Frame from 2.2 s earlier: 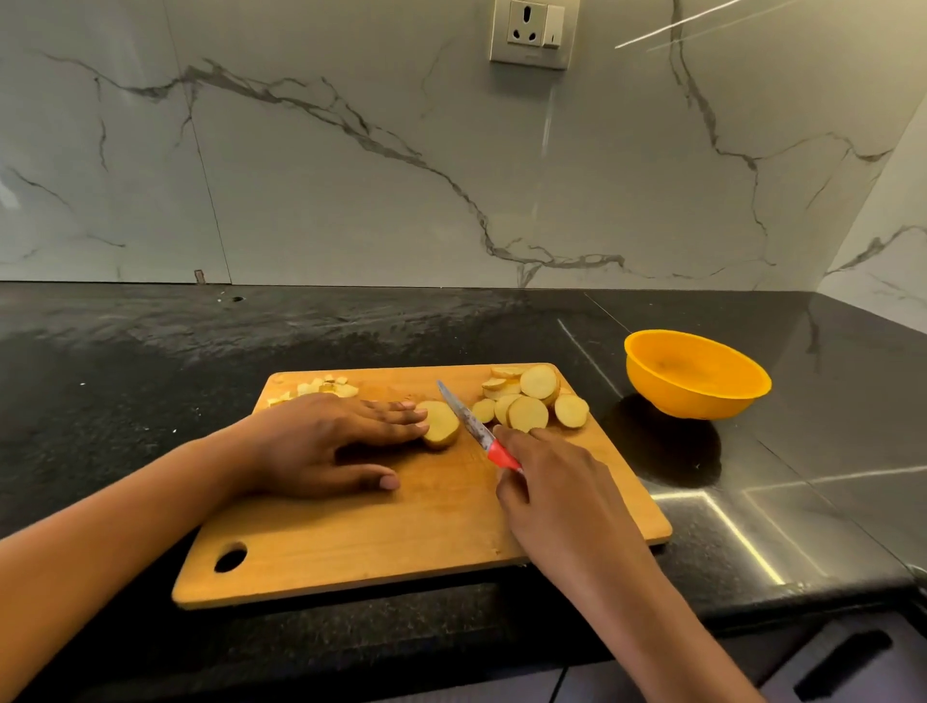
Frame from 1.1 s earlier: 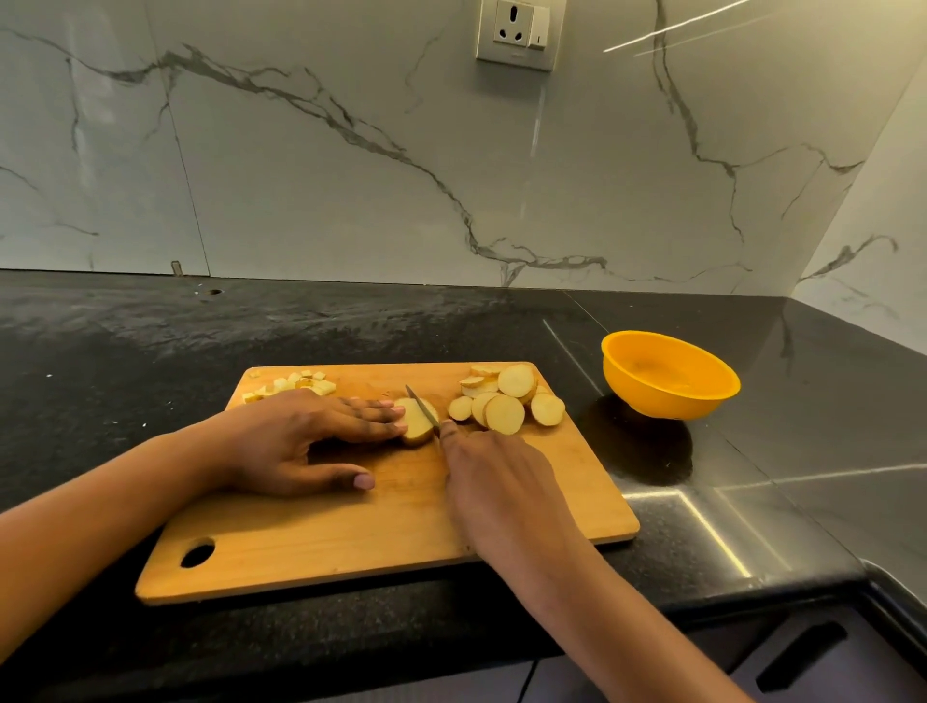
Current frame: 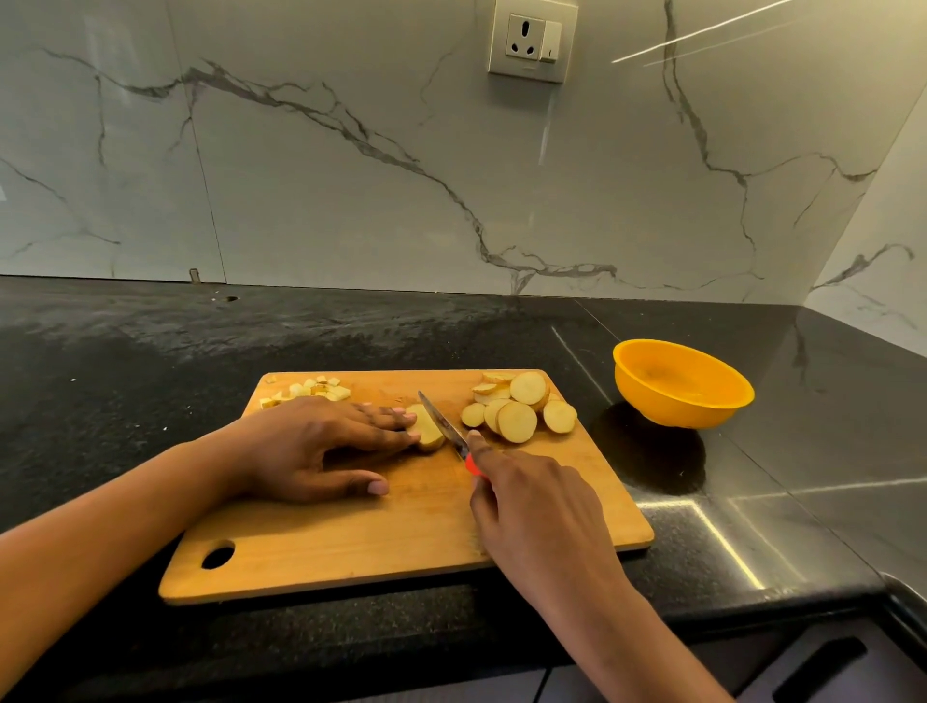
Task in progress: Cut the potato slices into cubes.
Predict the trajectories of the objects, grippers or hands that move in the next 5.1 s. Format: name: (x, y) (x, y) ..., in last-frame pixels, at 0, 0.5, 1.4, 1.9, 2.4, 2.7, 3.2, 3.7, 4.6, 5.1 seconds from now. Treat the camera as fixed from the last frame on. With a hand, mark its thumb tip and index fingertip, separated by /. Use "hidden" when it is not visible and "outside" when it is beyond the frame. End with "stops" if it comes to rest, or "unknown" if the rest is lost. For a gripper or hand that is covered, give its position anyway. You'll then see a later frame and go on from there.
red-handled knife: (461, 445) (443, 432) (453, 444) (427, 426) (453, 471) (444, 445) (420, 433) (449, 495) (524, 366) (517, 372)
left hand: (386, 480)/(424, 432) (385, 479)/(421, 434) (386, 479)/(420, 431) (384, 481)/(418, 432) (386, 466)/(413, 428) (386, 470)/(415, 429) (385, 478)/(413, 431) (385, 471)/(415, 426) (462, 443)/(464, 396) (453, 438)/(459, 393)
right hand: (460, 454)/(455, 391) (446, 467)/(434, 401) (448, 453)/(446, 388) (433, 464)/(424, 403) (453, 491)/(444, 420) (436, 457)/(434, 394) (422, 477)/(413, 402) (454, 528)/(442, 441) (526, 381)/(536, 338) (523, 386)/(529, 343)

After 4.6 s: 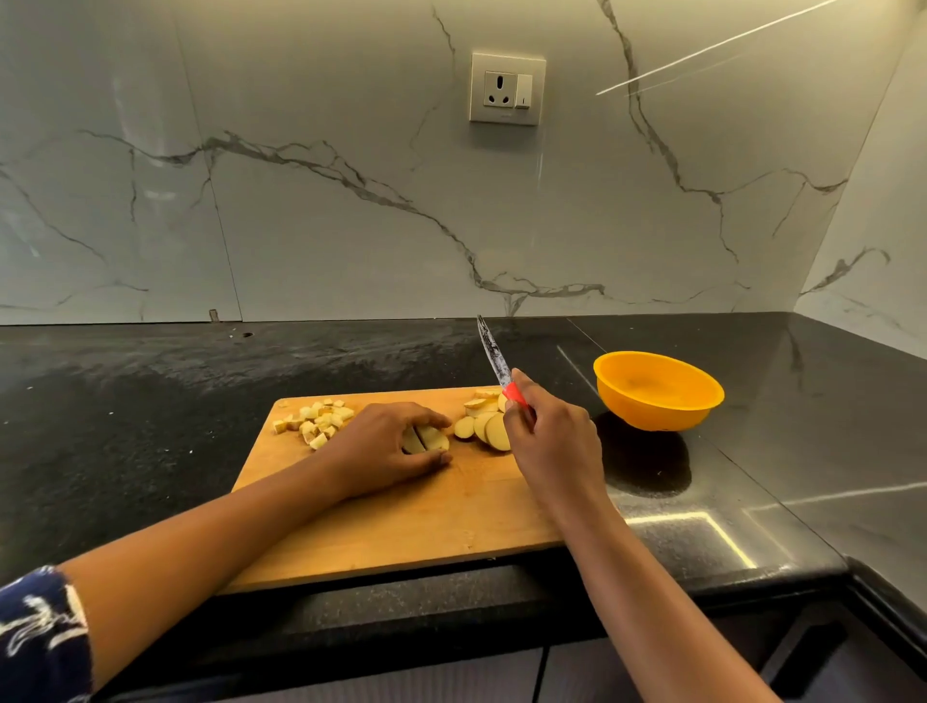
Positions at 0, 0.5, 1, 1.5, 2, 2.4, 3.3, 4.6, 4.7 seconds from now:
red-handled knife: (505, 380) (500, 386) (505, 385) (493, 391) (465, 467) (443, 461) (445, 461) (419, 438) (426, 456)
large potato slice stack: (426, 439) (419, 439) (416, 444) (403, 443) (400, 446) (400, 446) (402, 442) stops
left hand: (453, 453)/(455, 411) (445, 448)/(450, 408) (409, 467)/(456, 434) (424, 456)/(415, 410) (405, 488)/(379, 416) (405, 481)/(386, 416) (404, 456)/(405, 420) (396, 456)/(405, 431) (396, 455)/(404, 430)
right hand: (507, 393)/(515, 354) (505, 398)/(510, 359) (508, 395)/(516, 359) (493, 400)/(500, 359) (458, 473)/(459, 428) (434, 474)/(438, 424) (440, 469)/(439, 423) (417, 470)/(415, 414) (427, 489)/(421, 424)

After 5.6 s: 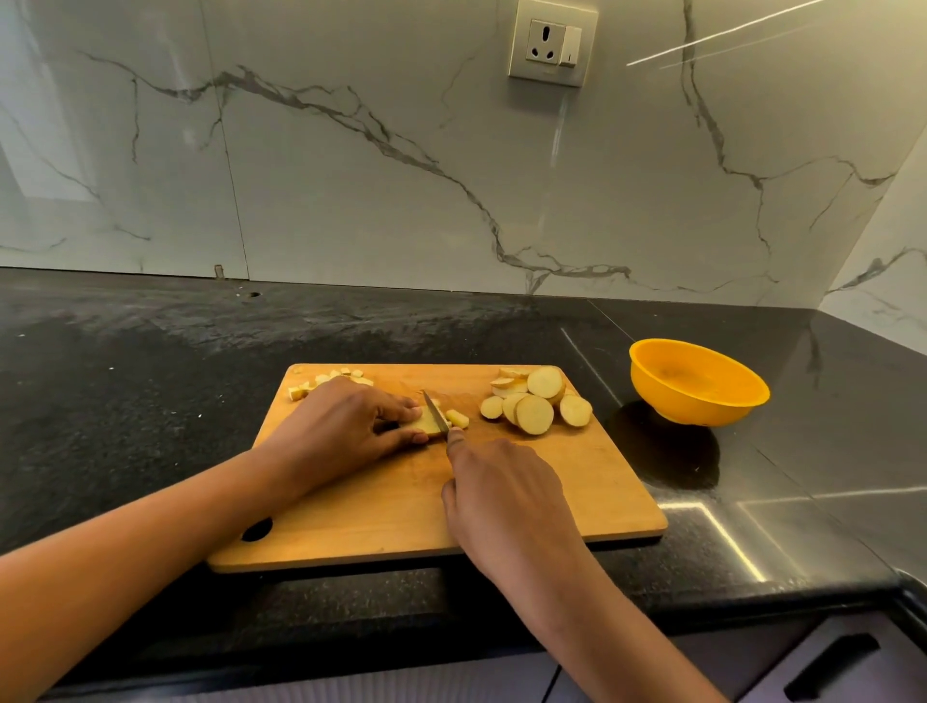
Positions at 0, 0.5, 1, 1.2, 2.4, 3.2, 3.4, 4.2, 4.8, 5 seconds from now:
red-handled knife: (443, 423) (463, 467) (445, 444) (433, 427) (421, 428) (446, 449) (425, 448) (455, 464) (531, 388) (530, 390)
left hand: (425, 435)/(423, 402) (421, 431)/(418, 395) (415, 433)/(415, 403) (413, 431)/(416, 404) (409, 431)/(411, 408) (400, 431)/(400, 403) (400, 427)/(400, 403) (393, 428)/(396, 402) (482, 445)/(485, 412) (461, 419)/(455, 412)
right hand: (440, 455)/(435, 404) (463, 480)/(457, 409) (443, 456)/(441, 393) (431, 454)/(426, 406) (423, 457)/(418, 413) (442, 458)/(440, 390) (423, 457)/(422, 397) (469, 488)/(451, 409) (533, 402)/(536, 350) (532, 404)/(537, 351)

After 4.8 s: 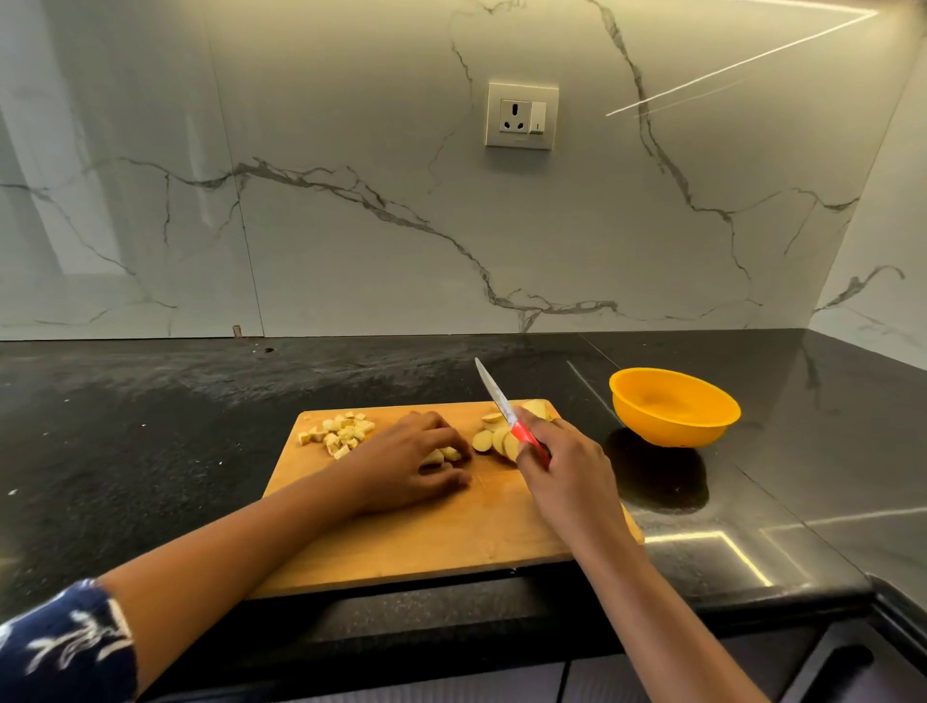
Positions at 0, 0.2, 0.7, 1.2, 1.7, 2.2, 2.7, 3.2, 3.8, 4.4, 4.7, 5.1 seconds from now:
red-handled knife: (513, 420) (512, 422) (509, 426) (511, 426) (511, 427) (510, 429) (510, 432) (511, 430) (517, 427) (538, 426) (537, 429) (528, 432)
large potato slice stack: (442, 457) (428, 449) (386, 459) hidden hidden hidden hidden hidden hidden hidden hidden hidden
small potato slice: (482, 441) (482, 441) (482, 441) (482, 441) (482, 441) (482, 441) (482, 441) (482, 441) (482, 441) (482, 441) (481, 440) (426, 465)
pile of potato cubes: (339, 432) (339, 432) (339, 432) (313, 428) (338, 440) (338, 440) (337, 439) (342, 438) (340, 439) (349, 421) stops
left hand: (472, 476)/(476, 446) (454, 453)/(448, 447) (374, 392)/(367, 394) (415, 482)/(439, 465) (341, 410)/(357, 400) (355, 498)/(311, 450) (351, 521)/(377, 457) (289, 377)/(324, 400) (327, 370)/(356, 385) (493, 445)/(480, 425) (490, 442)/(480, 424) (433, 469)/(437, 445)
right hand: (515, 434)/(516, 386) (514, 435)/(516, 387) (512, 438)/(513, 391) (513, 437)/(518, 391) (513, 439)/(520, 393) (516, 439)/(517, 397) (513, 443)/(517, 401) (515, 441)/(519, 399) (520, 439)/(523, 398) (541, 436)/(548, 399) (540, 438)/(546, 400) (531, 442)/(533, 405)

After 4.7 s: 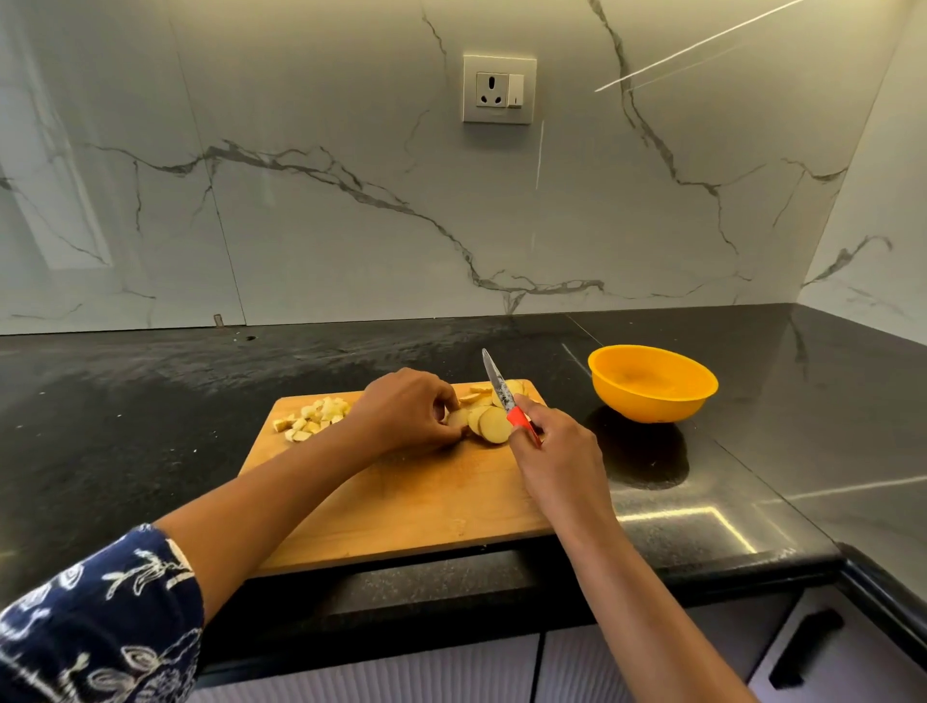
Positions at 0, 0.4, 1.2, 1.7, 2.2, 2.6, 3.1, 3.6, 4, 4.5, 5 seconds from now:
red-handled knife: (511, 407) (502, 411) (460, 455) (438, 465) (432, 463) (412, 449) (435, 477) (409, 464) (445, 433) (464, 424) (461, 433)
small potato slice: (458, 420) (400, 446) (400, 447) (403, 448) (402, 449) (402, 450) (403, 447) (402, 447) (400, 447) (403, 447) (396, 445)
left hand: (466, 422)/(457, 405) (407, 451)/(413, 427) (380, 455)/(404, 450) (377, 460)/(407, 452) (360, 464)/(404, 451) (372, 474)/(402, 451) (373, 472)/(402, 450) (374, 476)/(405, 446) (378, 450)/(392, 443) (397, 452)/(409, 440) (400, 452)/(405, 437)
right hand: (514, 417)/(521, 379) (504, 421)/(508, 383) (462, 464)/(446, 413) (436, 471)/(416, 415) (431, 469)/(409, 414) (416, 466)/(398, 415) (439, 491)/(415, 430) (409, 484)/(391, 418) (453, 501)/(441, 437) (469, 476)/(461, 417) (466, 481)/(452, 422)

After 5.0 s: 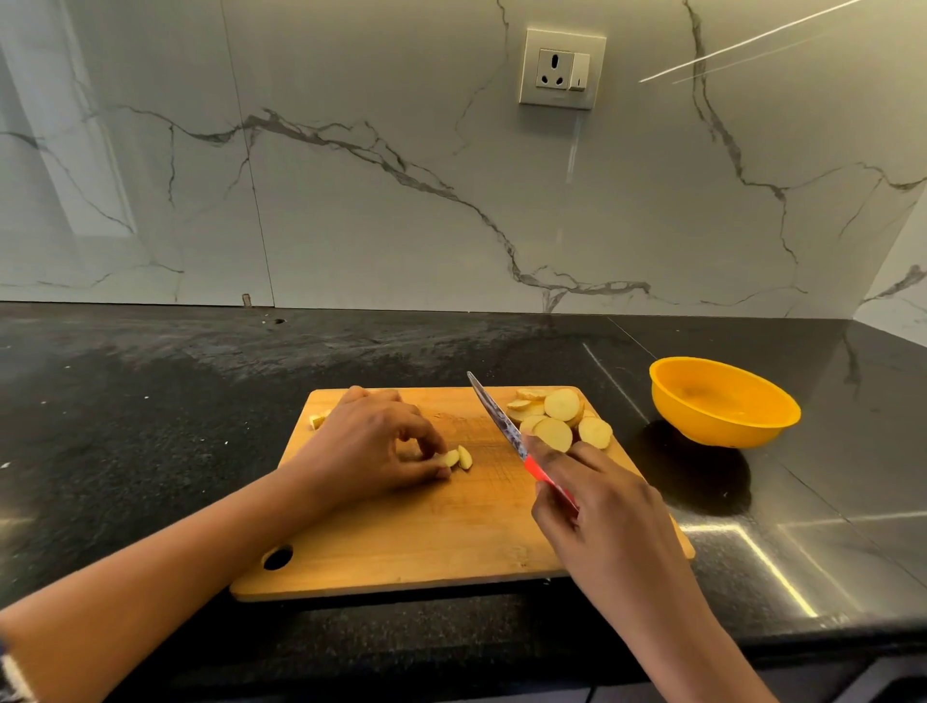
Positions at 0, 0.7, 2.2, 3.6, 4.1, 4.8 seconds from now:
red-handled knife: (523, 449) (472, 499) (446, 504) (444, 514) (466, 519) (481, 534)
small potato slice: (450, 458) (422, 459) (422, 466) (424, 482) hidden hidden
pile of potato cubes: (319, 419) (319, 419) (319, 419) (319, 419) (339, 423) (367, 430)
left hand: (456, 467)/(453, 446) (418, 467)/(422, 451) (416, 462)/(415, 448) (398, 439)/(406, 422) (396, 477)/(427, 471) (384, 440)/(402, 424)
right hand: (527, 503)/(514, 436) (471, 507)/(449, 435) (450, 529)/(425, 464) (471, 532)/(430, 457) (502, 549)/(445, 484) (520, 572)/(465, 521)

